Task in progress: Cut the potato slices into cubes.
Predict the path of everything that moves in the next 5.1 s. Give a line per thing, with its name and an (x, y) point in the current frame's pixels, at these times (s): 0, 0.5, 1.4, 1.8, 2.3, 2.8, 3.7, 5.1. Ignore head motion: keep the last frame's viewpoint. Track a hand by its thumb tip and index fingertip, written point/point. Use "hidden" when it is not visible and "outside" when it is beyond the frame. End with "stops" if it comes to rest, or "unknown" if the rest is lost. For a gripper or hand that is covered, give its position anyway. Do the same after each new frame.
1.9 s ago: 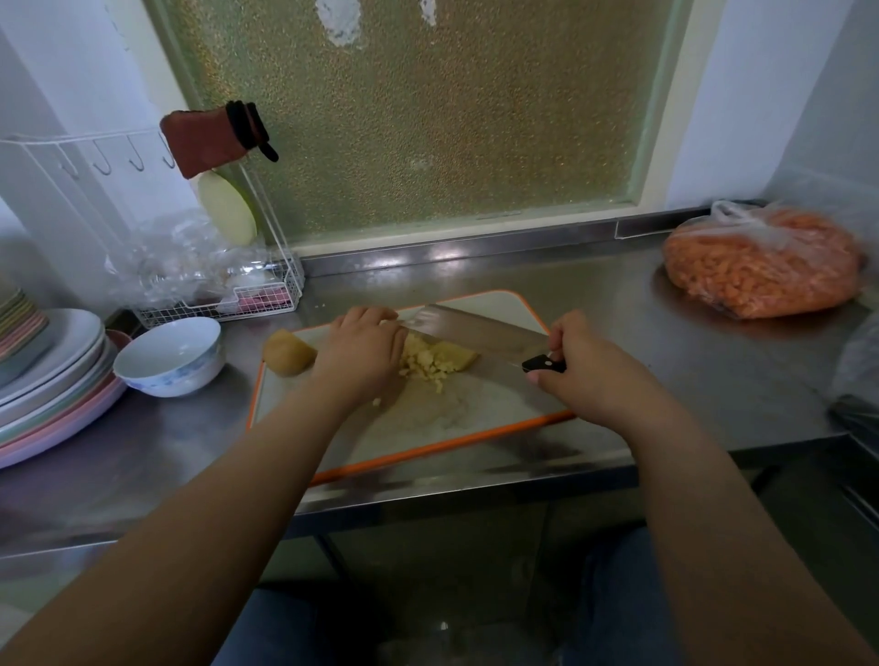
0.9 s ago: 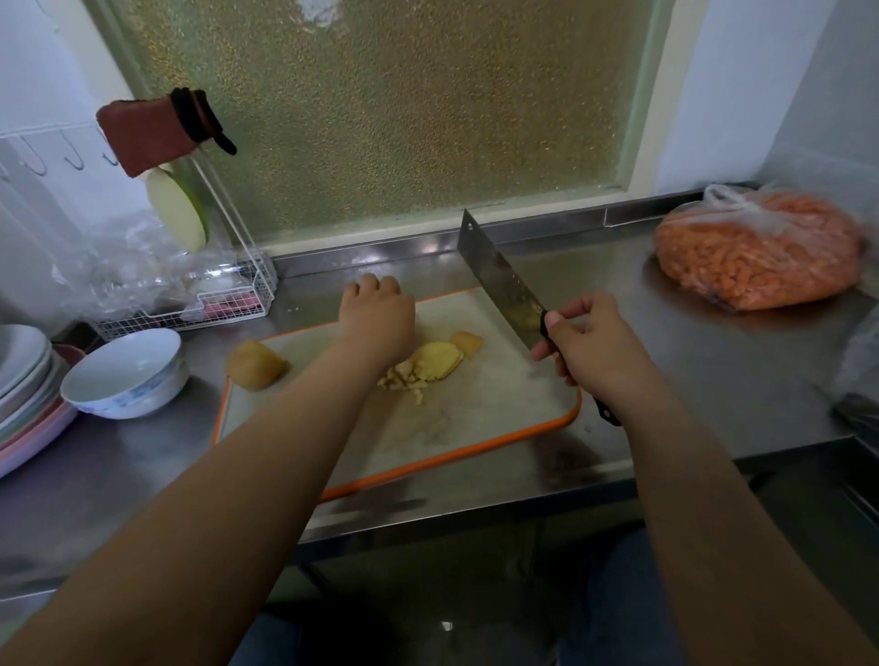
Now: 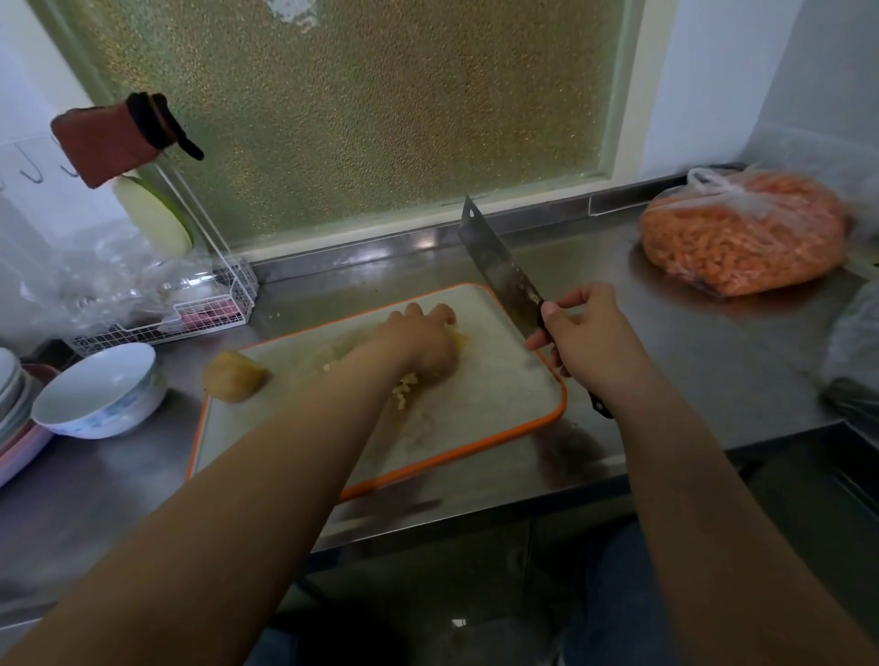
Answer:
steel cleaver with black handle: (503, 271) (509, 273) (397, 259) (346, 282) (305, 347) (308, 392) (315, 396) (316, 386)
stack of potato slices: (455, 343) (435, 347) (386, 355) (316, 406) (301, 447) (308, 449) (332, 428) (347, 426)
left hand: (446, 351)/(447, 318) (443, 344)/(444, 308) (403, 368)/(394, 320) (333, 405)/(322, 378) (310, 470)/(298, 431) (303, 464)/(310, 425) (335, 449)/(321, 428) (340, 413)/(332, 418)
right hand: (544, 301)/(558, 301) (549, 303)/(562, 302) (406, 334)/(425, 303) (369, 334)/(383, 314) (347, 375)/(360, 379) (341, 404)/(357, 412) (366, 413)/(378, 421) (362, 413)/(376, 418)

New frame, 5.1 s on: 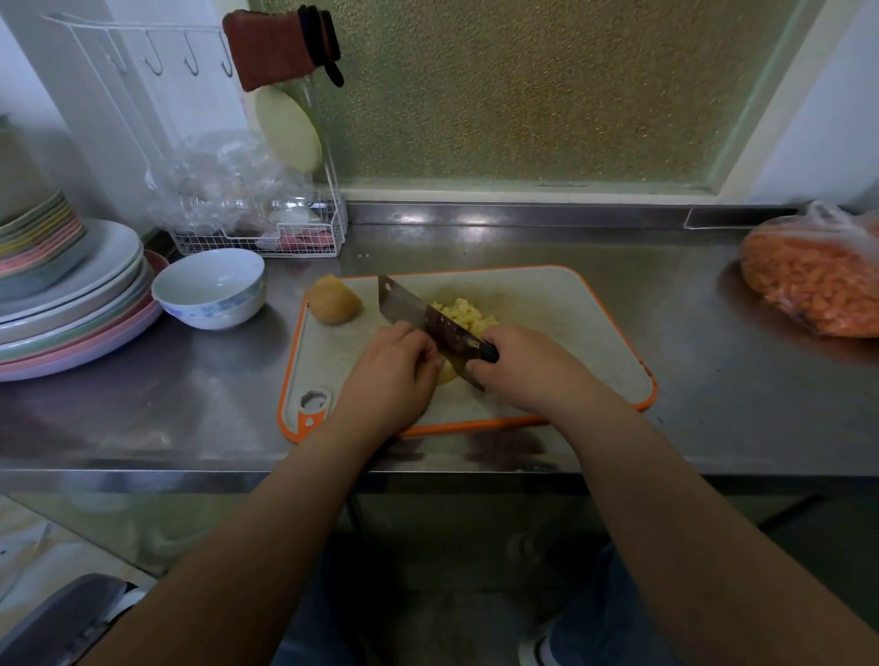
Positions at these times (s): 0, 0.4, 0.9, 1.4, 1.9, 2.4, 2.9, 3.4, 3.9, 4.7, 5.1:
steel cleaver with black handle: (431, 324) (432, 324) (429, 332) (435, 316) (422, 331) (430, 318) (420, 335) (425, 322) (414, 332) stops
stack of potato slices: (444, 369) (445, 370) (443, 374) (442, 370) (439, 375) (438, 372) (435, 377) (433, 374) stops
left hand: (438, 356)/(432, 359) (435, 360)/(431, 361) (434, 361)/(431, 362) (428, 362)/(428, 361) (428, 362)/(429, 362) (425, 362)/(424, 363) (425, 363)/(424, 363) (421, 363)/(422, 361) (419, 364)/(420, 365) stops
right hand: (467, 360)/(483, 367) (477, 353)/(482, 355) (464, 367)/(471, 367) (478, 350)/(482, 357) (472, 362)/(474, 369) (471, 361)/(478, 366) (469, 370)/(470, 376) (469, 361)/(478, 367) (461, 374)/(461, 380) (462, 368)/(463, 373) (455, 380)/(460, 384)

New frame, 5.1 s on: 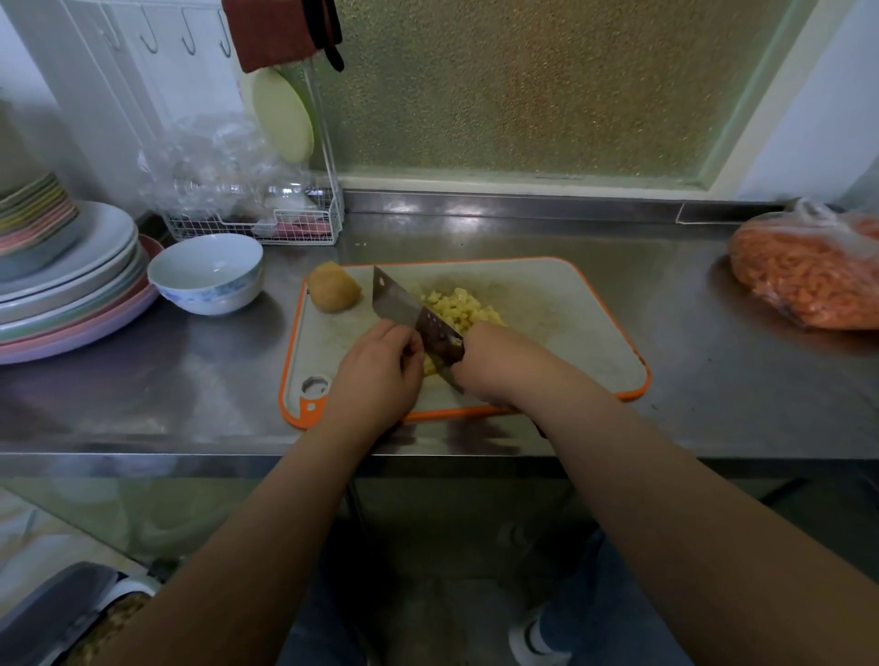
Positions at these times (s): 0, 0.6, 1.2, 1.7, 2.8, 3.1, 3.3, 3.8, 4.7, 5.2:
steel cleaver with black handle: (419, 319) (415, 317) (434, 350) (415, 328) (422, 322) (421, 321) (424, 320) (428, 319) stops
left hand: (418, 352)/(416, 353) (410, 355)/(414, 355) (480, 301)/(472, 289) (469, 327)/(461, 337) (433, 336)/(447, 345) (442, 339)/(452, 348) (438, 338)/(448, 347) (440, 335)/(457, 345) (436, 330)/(450, 332) (456, 327)/(470, 331)
right hand: (456, 366)/(462, 370) (463, 356)/(470, 363) (450, 359)/(452, 354) (439, 359)/(452, 346) (450, 347)/(481, 358) (451, 347)/(482, 353) (453, 346)/(483, 346) (460, 348)/(488, 338) (478, 360)/(503, 344) (472, 354)/(499, 342)

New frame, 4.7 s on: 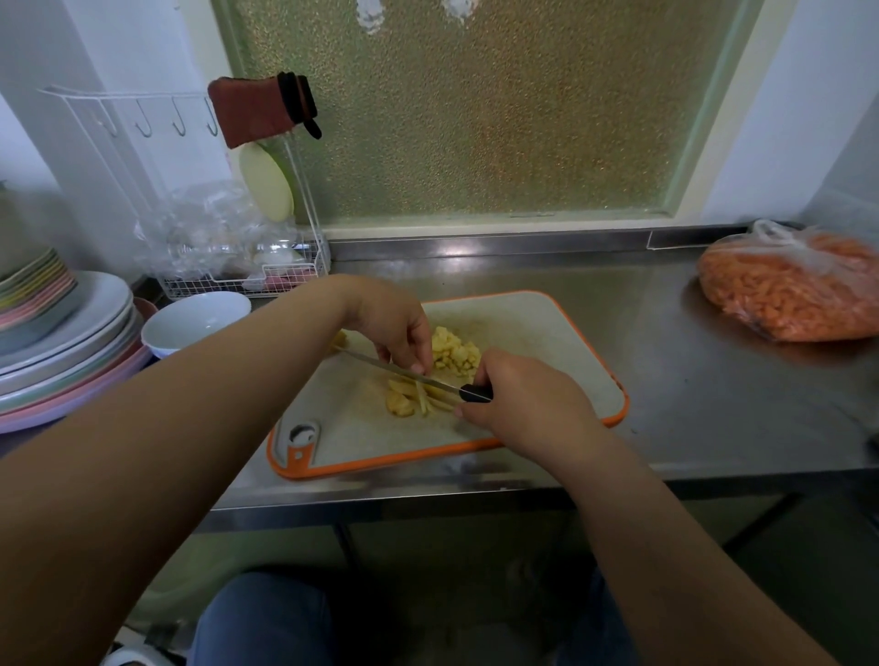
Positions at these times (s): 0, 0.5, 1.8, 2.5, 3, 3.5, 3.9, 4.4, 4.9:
steel cleaver with black handle: (405, 373) (405, 368) (434, 327) (417, 332) (411, 337) (387, 359) (385, 372) stops
stack of potato slices: (418, 394) (415, 395) (422, 387) (412, 389) (411, 392) (399, 406) (402, 408) (399, 412) (397, 414)
left hand: (416, 371)/(429, 372) (435, 367)/(448, 370) (432, 421)/(411, 398) (416, 415)/(406, 391) (417, 415)/(405, 396) (395, 414)/(388, 406) (391, 406)/(389, 405) stops
right hand: (454, 399)/(477, 381) (446, 393)/(471, 380) (470, 365)/(491, 380) (460, 373)/(473, 388) (451, 375)/(463, 387) (434, 389)/(450, 399) (427, 399)/(443, 406) (424, 393)/(435, 399) (421, 403)/(431, 409)

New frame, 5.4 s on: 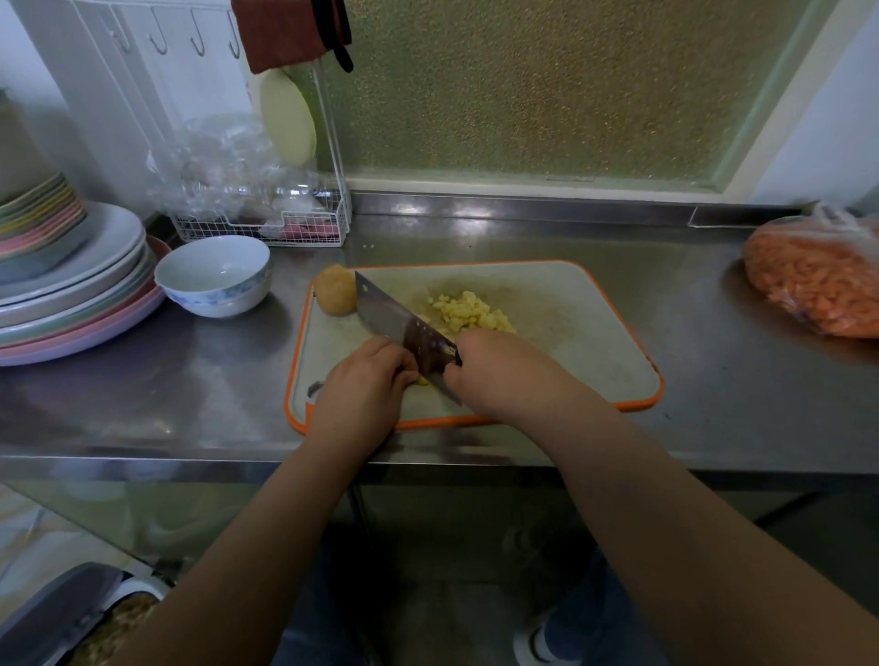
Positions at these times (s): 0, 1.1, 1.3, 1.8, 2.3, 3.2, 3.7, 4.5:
steel cleaver with black handle: (407, 330) (425, 358) (420, 363) (453, 311) (512, 270) (491, 280) (488, 294) (494, 317)
stack of potato slices: (420, 379) (422, 373) (440, 360) (445, 360) (465, 361) (442, 351) (437, 349) (427, 370)
left hand: (408, 373)/(408, 374) (467, 296)/(425, 342) (470, 316)/(429, 349) (436, 245)/(421, 252) (488, 389)/(491, 343) (470, 346)/(427, 342) (451, 351)/(444, 338) (443, 340)/(447, 341)
right hand: (448, 368)/(456, 376) (442, 375)/(464, 356) (446, 373)/(462, 347) (481, 342)/(505, 346) (541, 313)/(558, 318) (521, 319)/(534, 324) (519, 333)/(530, 342) (527, 347)/(541, 355)

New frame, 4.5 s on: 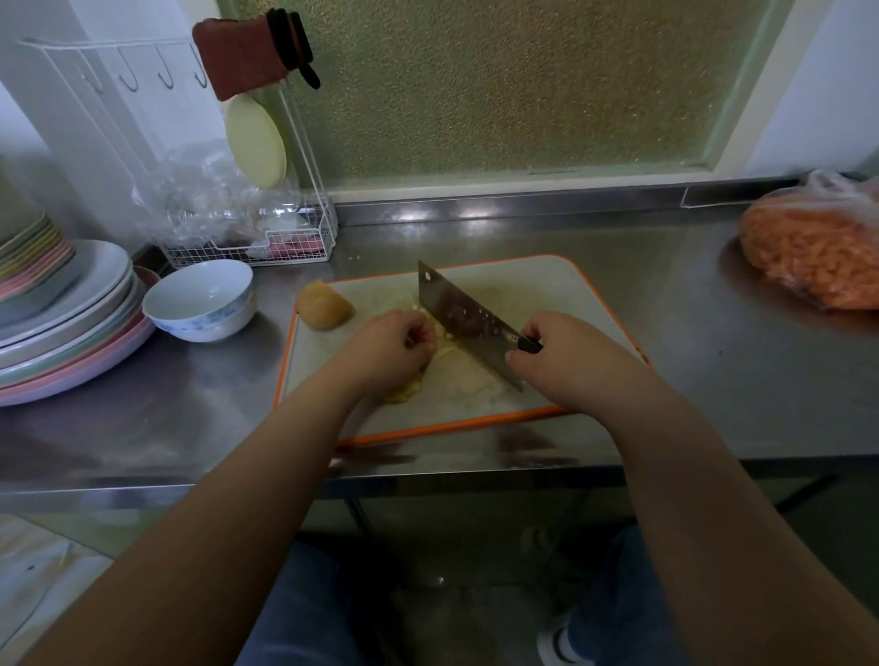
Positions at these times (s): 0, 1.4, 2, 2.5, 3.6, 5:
steel cleaver with black handle: (468, 321) (447, 346) (438, 338) (419, 327) (413, 338) (417, 343)
stack of potato slices: (409, 379) (391, 372) (409, 365) (411, 369) (408, 374) (403, 379)
left hand: (427, 347)/(430, 347) (416, 397)/(389, 327) (436, 370)/(396, 330) (425, 378)/(400, 361) (421, 382)/(403, 367) (416, 384)/(400, 372)
right hand: (504, 349)/(519, 356) (487, 371)/(491, 375) (484, 361)/(498, 371) (466, 352)/(477, 358) (467, 363)/(476, 372) (451, 371)/(465, 370)

